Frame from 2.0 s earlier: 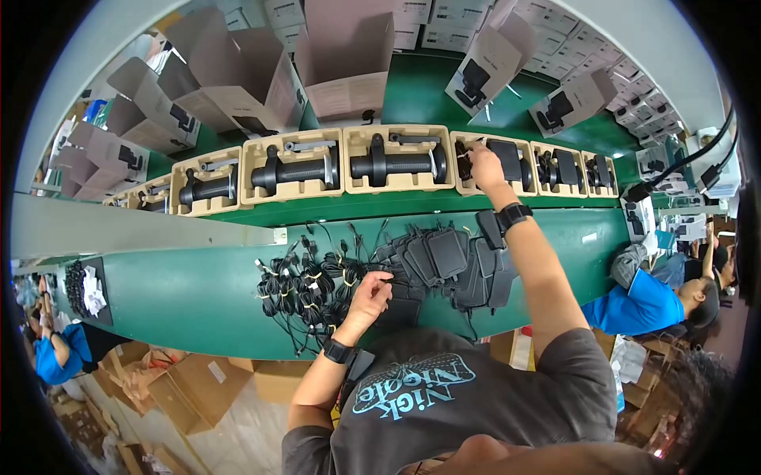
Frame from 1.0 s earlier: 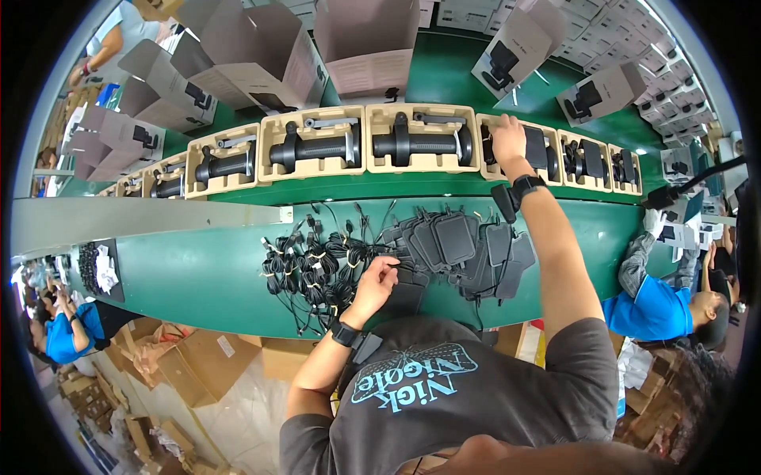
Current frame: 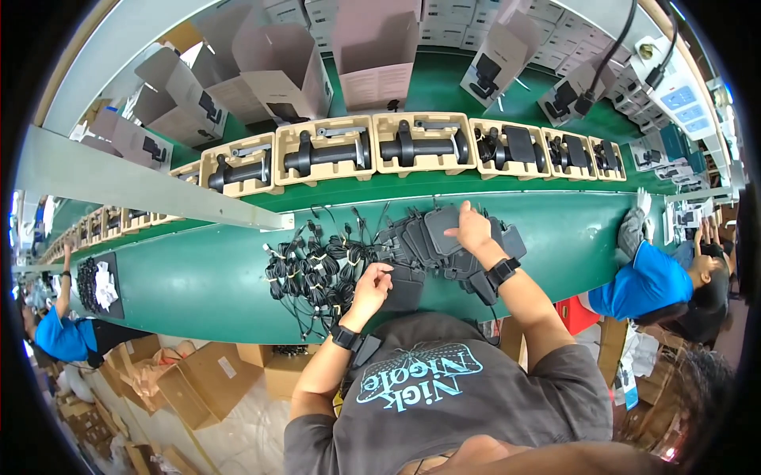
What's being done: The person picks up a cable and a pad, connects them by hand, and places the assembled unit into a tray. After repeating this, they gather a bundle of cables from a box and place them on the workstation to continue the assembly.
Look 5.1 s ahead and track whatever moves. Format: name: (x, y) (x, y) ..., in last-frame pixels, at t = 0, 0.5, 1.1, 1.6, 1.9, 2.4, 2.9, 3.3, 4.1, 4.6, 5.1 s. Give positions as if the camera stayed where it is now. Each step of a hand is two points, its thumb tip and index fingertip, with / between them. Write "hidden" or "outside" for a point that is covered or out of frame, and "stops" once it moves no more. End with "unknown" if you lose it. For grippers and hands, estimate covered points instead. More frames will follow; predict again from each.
square black pad: (445, 229) (461, 220) (447, 133) (437, 131) stops
square black pad: (404, 293) (404, 293) (404, 293) (404, 293) (383, 289) (376, 279) (365, 129) (351, 129) (343, 137) stops
coiled black cable: hidden hidden hidden hidden hidden hidden hidden hidden (251, 300) (290, 281) (400, 137)
left hand: (390, 277)/(392, 269) (319, 315)/(318, 310) (317, 307)/(316, 302) (357, 288)/(346, 283) (367, 293)/(352, 287) (351, 286)/(355, 298) (305, 297)/(306, 294) (275, 280)/(264, 280) (297, 305)/(301, 302) (299, 295)/(298, 283) (315, 294)/(313, 284)
right hand: (447, 234)/(467, 208) (466, 211)/(467, 199) (460, 120)/(463, 115) (383, 279)/(388, 263) (382, 299)/(377, 277) (362, 283)/(346, 258) (363, 133)/(375, 130) (346, 137)/(363, 127) (265, 244)/(265, 260) (330, 268)/(328, 249) (413, 128)/(429, 122)

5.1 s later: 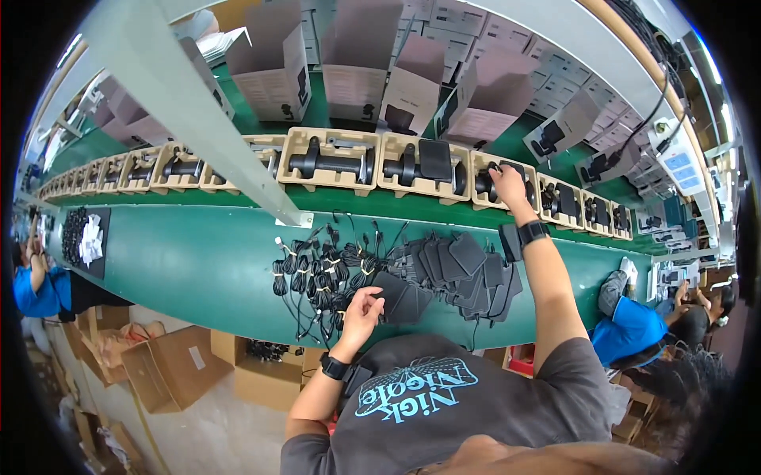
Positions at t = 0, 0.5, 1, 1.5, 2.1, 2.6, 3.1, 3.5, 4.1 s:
coiled black cable: hidden hidden hidden hidden hidden (312, 265) (356, 237) (333, 267) (413, 154)
left hand: (384, 301)/(382, 292) (363, 298)/(363, 290) (367, 297)/(368, 289) unknown
right hand: (492, 169)/(502, 167) (481, 166)/(487, 176) (472, 164)/(482, 164) (479, 175)/(487, 169) (487, 177)/(486, 174) (433, 207)/(436, 206) (358, 240)/(345, 243) (343, 274)/(337, 255) (411, 147)/(420, 147)

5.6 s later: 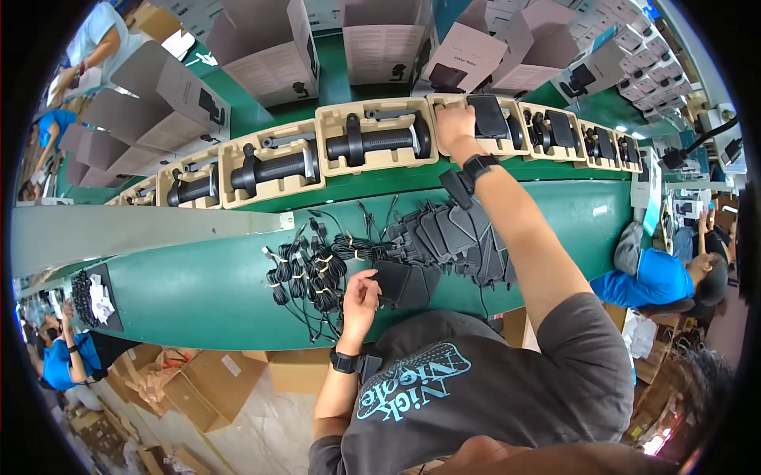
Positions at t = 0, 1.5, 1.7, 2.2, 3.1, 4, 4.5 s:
coiled black cable: (449, 116) hidden (463, 123) stops
coiled black cable: (354, 247) (354, 247) (354, 247) (334, 246) (363, 250) (360, 209) (376, 122)
left hand: (376, 282)/(376, 271) (351, 300)/(352, 293) (331, 303)/(331, 296) (341, 297)/(343, 291) (313, 278)/(329, 273) (305, 273)/(298, 261) (291, 292)/(287, 285)
right hand: (444, 117)/(445, 115) (412, 112)/(402, 98) (404, 110)/(394, 95) (327, 264)/(331, 247) (340, 272)/(341, 272) (345, 221)/(346, 209) (370, 114)/(377, 117)

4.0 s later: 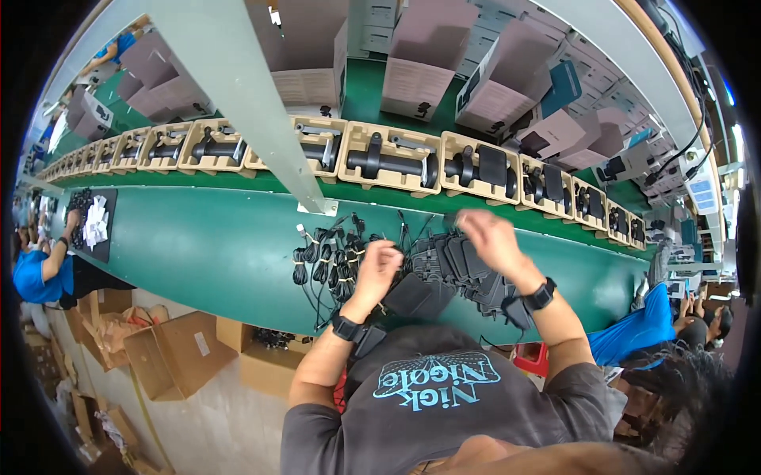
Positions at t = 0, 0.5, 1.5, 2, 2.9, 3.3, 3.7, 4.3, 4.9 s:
coiled black cable: (457, 221) (471, 157) (461, 158) (468, 163) stops
square black pad: (407, 294) (407, 294) (407, 294) (388, 288) (427, 155) (409, 154) stops
coiled black cable: hidden hidden hidden hidden hidden hidden hidden (322, 251) (336, 231)
left hand: (400, 259)/(395, 247) (369, 274)/(365, 267) (357, 276)/(354, 266) (383, 290)/(377, 273) (348, 269)/(345, 262) (322, 322)/(319, 319) (307, 347)/(306, 344) (304, 316)/(330, 313) (312, 234)/(306, 208)
right hand: (467, 225)/(467, 217) (479, 152)/(480, 155) (453, 160)/(461, 160) (448, 204)/(452, 199) (434, 155)/(436, 149) (417, 151)/(432, 140) (354, 211)/(364, 210) (314, 258)/(315, 251) (340, 237)/(346, 215)

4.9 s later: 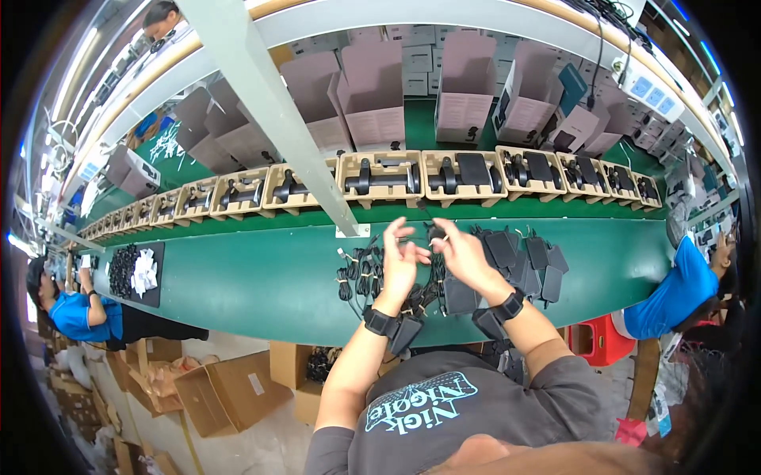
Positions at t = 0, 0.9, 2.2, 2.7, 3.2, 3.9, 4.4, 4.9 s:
coiled black cable: (436, 235) (440, 166) (450, 173) stops
square black pad: (459, 297) (459, 297) (434, 289) (409, 167) (394, 168) stops
coiled black cable: hidden hidden hidden hidden (328, 311) (347, 265) (354, 294) (343, 300)
left hand: (414, 242)/(404, 220) (380, 274)/(381, 266) (372, 299)/(374, 291) (390, 320)/(376, 320) (333, 309)/(330, 308) (347, 283)/(359, 273) (353, 289)/(363, 295) (340, 290)/(345, 289)
right hand: (440, 240)/(442, 220) (443, 164)/(449, 160) (442, 311)/(431, 286) (421, 154)/(420, 148) (389, 179)/(386, 167) (358, 264)/(353, 269) (362, 326)/(348, 304) (355, 317)/(350, 300)

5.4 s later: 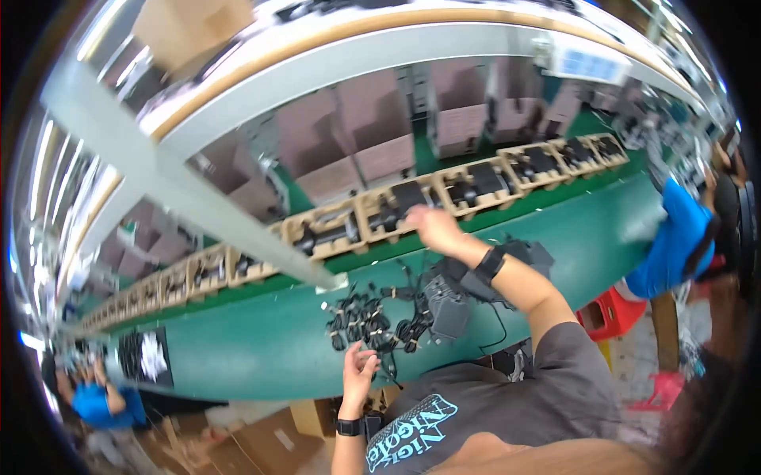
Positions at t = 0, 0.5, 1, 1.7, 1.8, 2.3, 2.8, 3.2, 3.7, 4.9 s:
coiled black cable: (407, 220) (383, 211) (377, 210) hidden hidden hidden hidden hidden hidden hidden
bundle of black cables: (351, 412) (351, 412) (351, 412) (351, 412) (351, 412) (351, 412) (351, 412) (347, 414) (345, 418) (319, 453)
left hand: (376, 359)/(362, 343) (368, 386)/(357, 376) (369, 387)/(362, 380) (397, 423)/(393, 420) (402, 430)/(399, 428) (443, 467)/(432, 468) (374, 416)/(383, 413) (387, 400)/(394, 405) (361, 420)/(370, 413) (326, 469)/(327, 457)
right hand: (415, 224)/(414, 225) (380, 206)/(388, 205) (374, 201)/(381, 196) (390, 187)/(390, 177) (387, 181)/(388, 165) (374, 415)/(370, 415) (369, 367)/(370, 357) (374, 402)/(367, 397) (341, 417)/(328, 412) (319, 450)/(310, 441)

